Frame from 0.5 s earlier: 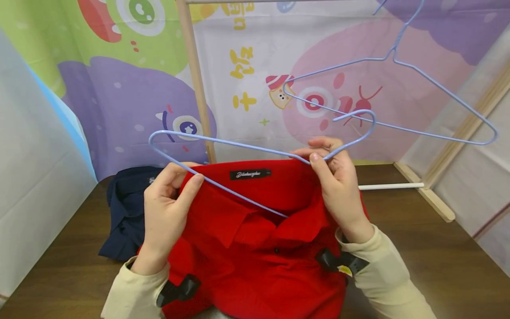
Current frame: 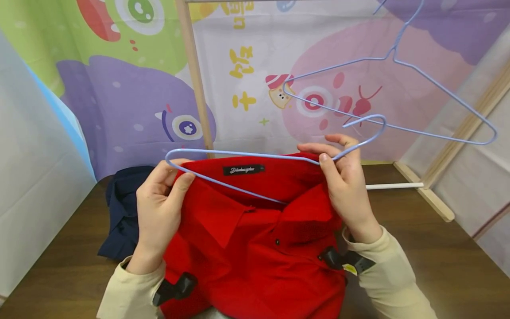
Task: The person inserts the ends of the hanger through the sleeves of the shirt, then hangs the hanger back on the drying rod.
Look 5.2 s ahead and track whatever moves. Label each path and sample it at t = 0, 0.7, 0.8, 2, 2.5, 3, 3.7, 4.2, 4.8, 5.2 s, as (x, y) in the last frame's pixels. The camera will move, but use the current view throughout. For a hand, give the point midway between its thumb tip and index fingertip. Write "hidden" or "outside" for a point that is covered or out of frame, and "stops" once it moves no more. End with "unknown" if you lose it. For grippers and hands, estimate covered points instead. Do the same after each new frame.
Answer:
red collared shirt: (259, 248) (260, 247) (260, 247) (262, 243) (267, 243) (269, 247) (268, 251) (268, 248) (266, 243) (258, 245)
light blue wire hanger: (321, 162) (329, 164) (330, 164) (336, 168) (325, 177) (309, 184) (293, 178) (268, 156) (270, 154) (272, 167)
left hand: (195, 168) (194, 168) (193, 169) (189, 175) (211, 181) (244, 192) (242, 193) (221, 178) (220, 176) (215, 178)
right hand: (319, 148) (328, 148) (332, 146) (342, 149) (327, 155) (309, 163) (298, 169) (326, 167) (315, 160) (307, 169)

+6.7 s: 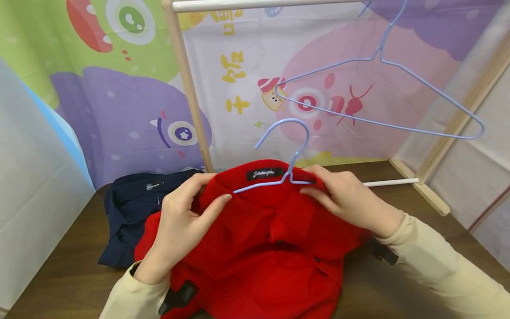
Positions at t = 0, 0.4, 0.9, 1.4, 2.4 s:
red collared shirt: (257, 252) (263, 242) (261, 240) (261, 237) (268, 232)
light blue wire hanger: (288, 175) (301, 153) (290, 152) (283, 147) (277, 137)
left hand: (226, 188) (218, 188) (204, 182) (191, 178) (195, 173)
right hand: (296, 185) (312, 166) (308, 165) (329, 169) (354, 173)

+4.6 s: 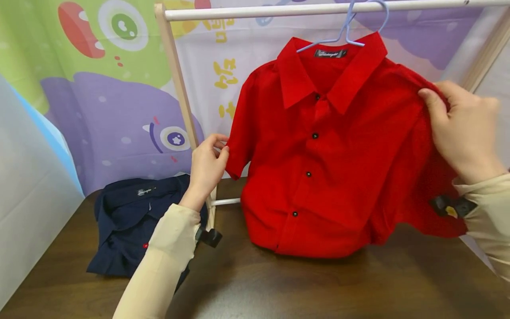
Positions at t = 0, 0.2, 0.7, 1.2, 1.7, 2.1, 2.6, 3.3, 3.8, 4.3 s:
red collared shirt: (331, 151) (331, 152) (329, 163) stops
light blue wire hanger: (345, 35) (343, 43) (344, 61) stops
left hand: (227, 144) (231, 149) (235, 159) (234, 165) (226, 174) (209, 188) (180, 199) (139, 194) (124, 193) (119, 200)
right hand: (414, 93) (407, 96) (401, 117) (398, 121) (393, 124) (361, 145) (339, 152) (264, 167) (218, 186) (191, 208)

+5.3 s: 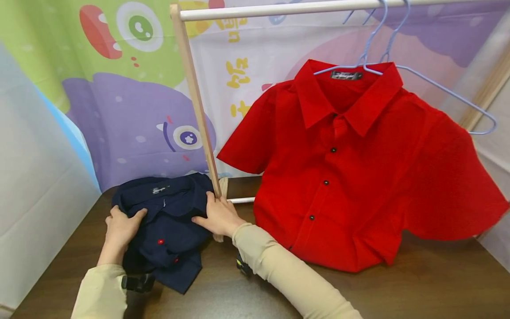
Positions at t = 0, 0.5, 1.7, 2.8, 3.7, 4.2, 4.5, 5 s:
navy shirt with red buttons: (164, 226) (166, 227) (175, 233) (193, 244) (249, 241) (281, 228) (273, 240) (268, 248)
left hand: (133, 206) (143, 205) (157, 183) (181, 193) (219, 181) (207, 163) (213, 171) (229, 180)

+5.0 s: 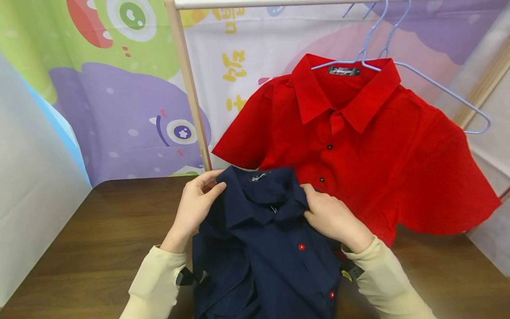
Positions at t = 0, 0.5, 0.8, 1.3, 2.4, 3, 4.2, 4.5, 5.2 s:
navy shirt with red buttons: (267, 246) (266, 256) (265, 258) (264, 253) (264, 243) (263, 246) (264, 250) stops
left hand: (225, 176) (226, 188) (230, 194) (225, 182) (221, 178) (225, 182) (230, 188) (230, 183) (229, 178)
right hand: (298, 197) (275, 216) (271, 222) (277, 201) (290, 181) (284, 175) (287, 179) (291, 171) (314, 148)

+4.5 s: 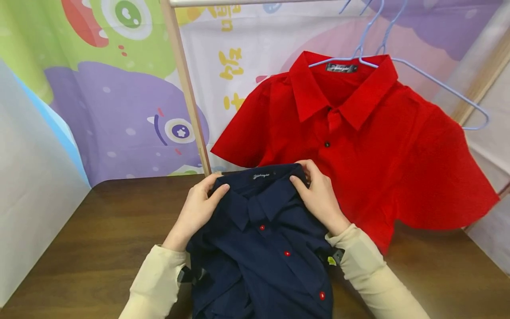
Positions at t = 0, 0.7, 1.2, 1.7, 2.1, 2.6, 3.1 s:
light blue wire hanger: (382, 50) (382, 50) (382, 50) (382, 50) (384, 50) (387, 50) (415, 29)
right hand: (289, 170) (312, 146) (387, 91) (411, 69) (407, 80) (413, 80) (439, 54)

